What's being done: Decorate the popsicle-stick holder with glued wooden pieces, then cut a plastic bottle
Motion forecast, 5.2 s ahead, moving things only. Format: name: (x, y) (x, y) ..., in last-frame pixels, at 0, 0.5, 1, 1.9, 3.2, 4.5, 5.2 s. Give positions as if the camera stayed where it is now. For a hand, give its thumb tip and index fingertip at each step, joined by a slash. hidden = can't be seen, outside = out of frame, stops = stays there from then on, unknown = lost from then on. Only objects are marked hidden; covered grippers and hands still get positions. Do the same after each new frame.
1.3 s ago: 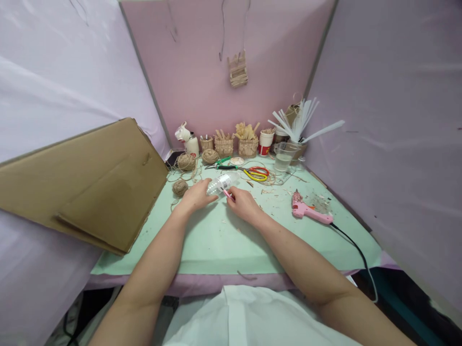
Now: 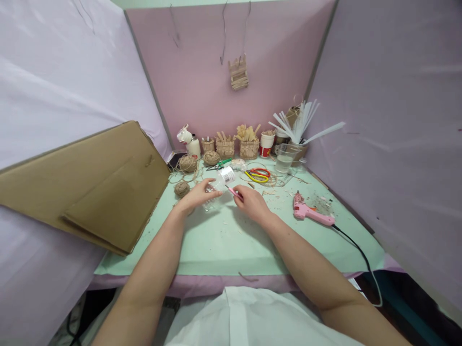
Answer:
clear plastic bottle (base section): (212, 197) (213, 195) (200, 168) (209, 195) (211, 192) (219, 197) (219, 196)
pink utility knife: (235, 194) (235, 197) (223, 185) (234, 198) stops
left hand: (222, 192)/(216, 180) (221, 195)/(215, 181) (194, 165)/(194, 161) (216, 204)/(214, 185) (214, 199)/(216, 183) (225, 200)/(223, 182) (225, 200)/(223, 182)
right hand: (238, 196)/(233, 195) (236, 197)/(230, 195) (223, 186)/(218, 185) (234, 200)/(233, 201) (234, 197)/(233, 199) (237, 198)/(239, 203) (234, 200)/(236, 209)

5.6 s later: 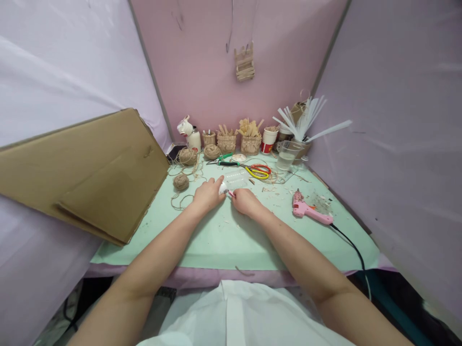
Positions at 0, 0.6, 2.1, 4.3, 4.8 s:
clear plastic bottle (base section): (219, 189) (209, 184) (205, 183) (207, 178) (209, 177)
pink utility knife: (232, 195) (237, 192) (240, 204) stops
red and yellow scissors: (255, 170) (255, 170) (255, 170) (254, 166) (268, 150)
left hand: (224, 193)/(223, 176) (219, 186)/(214, 170) (207, 170)/(209, 173) (215, 169)/(207, 166) (216, 170)/(209, 165)

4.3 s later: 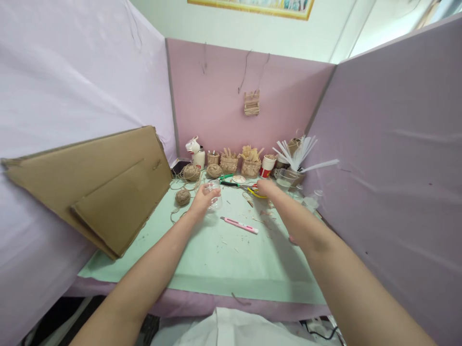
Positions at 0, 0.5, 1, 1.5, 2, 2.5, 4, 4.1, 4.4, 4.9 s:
clear plastic bottle (base section): (212, 196) (213, 196) (216, 197) (216, 197) (217, 196) (213, 197) (210, 205) (210, 206) stops
red and yellow scissors: (254, 189) (268, 176) (242, 205) (242, 207) stops
left hand: (221, 188)/(213, 185) (222, 190)/(214, 184) (225, 197)/(215, 181) (226, 201)/(219, 185) (226, 201)/(220, 185) (224, 201)/(217, 186) (221, 203)/(221, 187) (220, 203)/(221, 189) (221, 207)/(222, 193) (219, 207)/(222, 194)
right hand: (253, 183)/(255, 181) (273, 181)/(275, 181) (233, 206)/(244, 206) (235, 211)/(247, 210) (236, 210)/(249, 212) (239, 210)/(251, 212) (240, 211)/(252, 214) stops

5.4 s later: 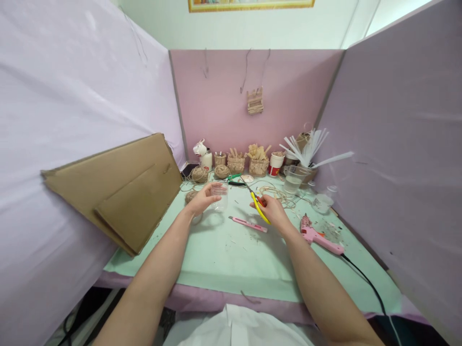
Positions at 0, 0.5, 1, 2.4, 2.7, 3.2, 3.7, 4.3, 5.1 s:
red and yellow scissors: (256, 201) (252, 202) (249, 207) (253, 203) (254, 201) (253, 201) (250, 203) (246, 207) (247, 209)
left hand: (222, 198)/(222, 185) (225, 203)/(227, 188) (226, 208)/(229, 193) (224, 204)/(228, 189) (219, 196)/(222, 184) (215, 189)/(219, 184) (216, 190)/(221, 187) (223, 196)/(224, 198) (224, 198)/(226, 199)
right hand: (249, 200)/(261, 207) (246, 207)/(256, 206) (245, 212)/(256, 210) (246, 206)/(257, 208) (246, 202)/(258, 207) (246, 202)/(257, 207) (244, 207)/(252, 205) (242, 216)/(249, 208) (245, 216)/(255, 215)

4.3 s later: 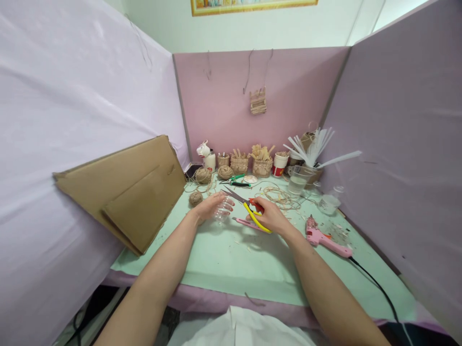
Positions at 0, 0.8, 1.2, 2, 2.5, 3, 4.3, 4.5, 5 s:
right hand: (246, 217)/(252, 209) (248, 217)/(259, 216) (248, 217)/(259, 216) (250, 211)/(260, 209) (246, 219)/(255, 213) (248, 217)/(259, 216) stops

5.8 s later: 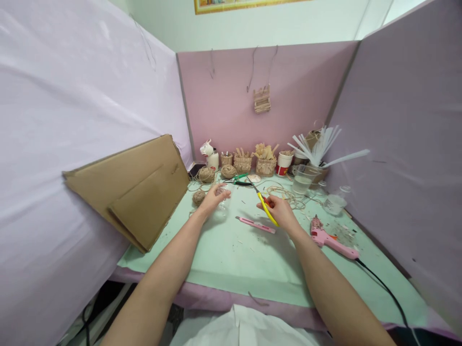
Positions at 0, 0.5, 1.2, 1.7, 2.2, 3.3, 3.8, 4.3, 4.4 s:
red and yellow scissors: (263, 201) (267, 198) (267, 199) (272, 193) (276, 189) stops
left hand: (231, 191)/(227, 185) (215, 183)/(229, 185) (227, 189)/(226, 182) (234, 195)/(227, 183) stops
right hand: (255, 201)/(267, 208) (260, 198)/(273, 207) (264, 199)/(273, 197) unknown

